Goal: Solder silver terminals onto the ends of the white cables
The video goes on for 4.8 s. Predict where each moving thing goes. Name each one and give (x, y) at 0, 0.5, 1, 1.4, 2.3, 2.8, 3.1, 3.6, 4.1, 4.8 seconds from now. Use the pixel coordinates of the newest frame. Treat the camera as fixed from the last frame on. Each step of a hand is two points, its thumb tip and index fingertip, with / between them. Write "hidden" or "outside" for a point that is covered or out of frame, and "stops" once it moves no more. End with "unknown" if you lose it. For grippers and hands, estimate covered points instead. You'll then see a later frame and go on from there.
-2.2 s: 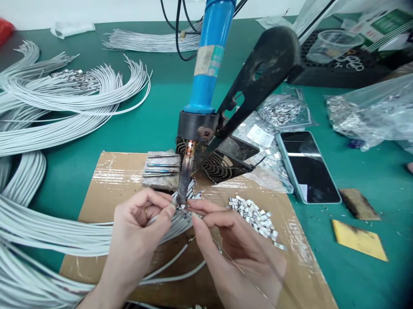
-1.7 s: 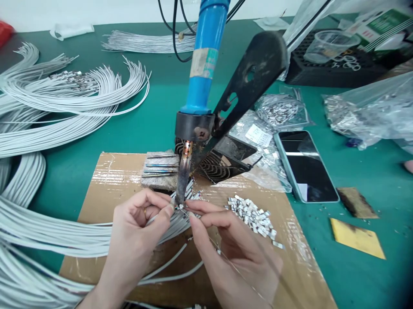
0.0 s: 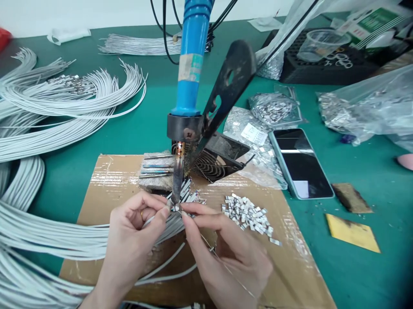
thin solder wire: (223, 262) (277, 241) (300, 268) outside (255, 302) outside outside outside outside outside
white cable: (147, 223) (156, 258) (154, 293) (161, 290) hidden hidden hidden hidden hidden hidden
white cable: hidden hidden hidden hidden (163, 282) (163, 291) (160, 294) (160, 305) (159, 296) (158, 302)
left hand: (172, 207)/(167, 213) (178, 242)/(178, 257) (132, 272)/(139, 257) (121, 275)/(129, 274) (186, 268)/(184, 282) (191, 274)/(183, 294) (186, 276)/(184, 294) (200, 289)/(183, 306) (184, 276)/(180, 298) (192, 284)/(173, 300)
right hand: (187, 216)/(186, 229) (284, 224)/(252, 221) (318, 247)/(265, 242) (231, 252)/(229, 250) (204, 266)/(203, 272) (192, 279)/(183, 274) (206, 275)/(198, 272) (192, 285)/(183, 279) (208, 270)/(197, 263) (215, 275)/(201, 266)

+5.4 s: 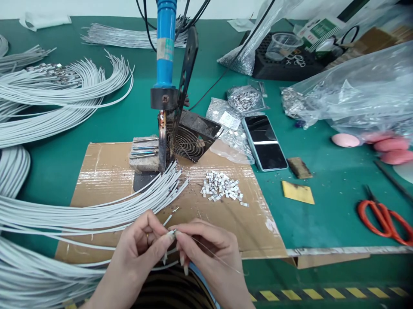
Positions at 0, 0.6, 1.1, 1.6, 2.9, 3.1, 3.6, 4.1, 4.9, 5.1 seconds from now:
thin solder wire: (210, 252) (214, 258) (216, 253) (202, 260) (214, 240) (211, 242) (208, 244) (208, 254) (216, 234) (215, 233)
white cable: (151, 245) (151, 250) (152, 243) (149, 241) (148, 230) (148, 230) (152, 233) (155, 236) (152, 227) (152, 226)
small silver terminal: (176, 232) (177, 247) (179, 241) (173, 227) (171, 221) (174, 224) (174, 228) (178, 231) (177, 219) (176, 218)
left hand: (175, 228)/(163, 244) (178, 240)/(166, 258) (180, 234)/(165, 249) (176, 220)/(169, 230) (176, 221)/(166, 227) (173, 220)/(166, 226) (168, 224)/(166, 229) (182, 225)/(170, 233) (175, 222)/(170, 226) (174, 220)/(169, 226)
right hand: (174, 233)/(168, 230) (175, 251)/(173, 259) (176, 240)/(175, 248) (178, 232)/(171, 233) (179, 223)/(179, 225) (176, 221)/(173, 222) (176, 222)/(172, 229) (184, 234)/(175, 232) (179, 214)/(176, 213) (177, 216)/(174, 213)

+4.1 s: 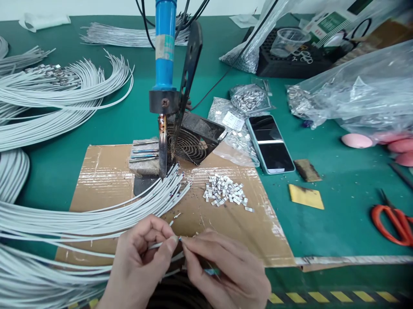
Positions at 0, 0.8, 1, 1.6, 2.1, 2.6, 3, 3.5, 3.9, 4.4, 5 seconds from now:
thin solder wire: (212, 267) (221, 246) (220, 244) (220, 248) (205, 224) (206, 224) (204, 215) stops
white cable: (155, 245) (152, 237) (152, 235) (152, 231) (147, 217) (144, 203) (143, 196) (142, 190) stops
small silver terminal: (180, 240) (178, 228) (178, 227) (176, 225) (175, 207) (169, 192) (167, 184) (166, 181) stops
left hand: (184, 235)/(171, 242) (177, 230)/(171, 235) (176, 229)/(170, 235) (174, 226)/(169, 234) (168, 208)/(164, 217) (159, 192)/(160, 203) (159, 184)/(160, 194) (162, 181)/(160, 187) (157, 180)/(157, 188) stops
right hand: (186, 243)/(176, 243) (181, 222)/(178, 222) (179, 224)/(175, 222) (179, 225)/(175, 219) (207, 206)/(203, 223) (186, 200)/(189, 216) (184, 193)/(187, 208) (182, 189)/(185, 201) stops

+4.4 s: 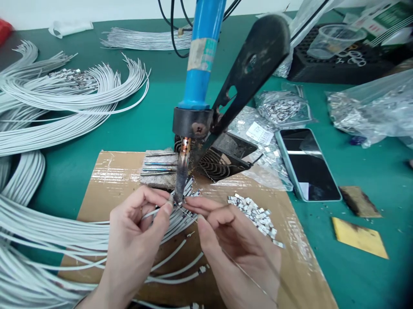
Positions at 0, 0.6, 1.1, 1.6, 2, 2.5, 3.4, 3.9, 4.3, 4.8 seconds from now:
right hand: (198, 215)/(203, 236) (197, 214)/(201, 235) (197, 214)/(202, 235) (197, 214)/(202, 234) (197, 213)/(200, 233) (195, 213)/(199, 232) (194, 214)/(197, 232) (193, 215)/(195, 231) stops

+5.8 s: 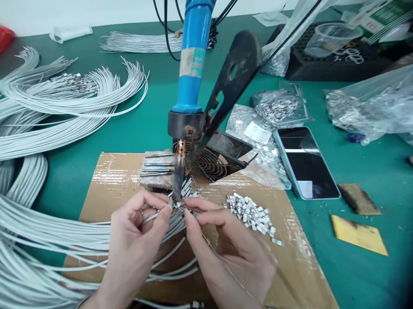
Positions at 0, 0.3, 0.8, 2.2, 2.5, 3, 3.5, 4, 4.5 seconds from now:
yellow sponge: (359, 234) (359, 234) (359, 234) (359, 234) (359, 234) (359, 234) (359, 234) (266, 224) (176, 218)
thin solder wire: (223, 261) (223, 264) (223, 265) outside (272, 300) hidden hidden hidden (222, 254)
white cable: (150, 218) (150, 219) (151, 222) outside (155, 279) hidden hidden hidden hidden
bunch of white cables with terminals: (168, 276) (168, 276) (168, 276) (168, 276) (151, 308) outside outside hidden hidden
small silver terminal: (179, 205) (178, 204) (179, 207) (196, 293) (201, 261) hidden hidden hidden hidden
left hand: (171, 203)/(169, 214) (171, 202)/(169, 213) (175, 210)/(171, 219) (170, 296)/(177, 305) (137, 275)/(143, 271) unknown
right hand: (190, 213)/(189, 229) (189, 214)/(189, 229) (190, 218)/(191, 233) (204, 279)/outside (276, 284)/(233, 278) outside/(361, 252) (362, 230)/(374, 239) (276, 227)/(294, 225) (189, 216)/(188, 214)

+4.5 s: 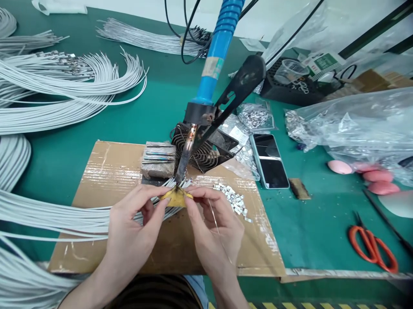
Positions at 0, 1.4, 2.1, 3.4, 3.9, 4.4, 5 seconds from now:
yellow sponge: (176, 198) (310, 226) stops
thin solder wire: (216, 221) hidden hidden (226, 271) (224, 272) (228, 274) (232, 277)
white cable: hidden hidden (181, 301) (162, 270) (160, 275) (159, 279) (161, 275)
small silver terminal: hidden hidden (230, 212) (185, 254) (187, 262) (190, 274) (191, 271)
left hand: (163, 197)/(170, 192) (124, 238)/(133, 230) (192, 293)/(192, 303) (188, 255)/(176, 273) (188, 260)/(177, 279) (194, 269)/(180, 285) (187, 259)/(179, 281)

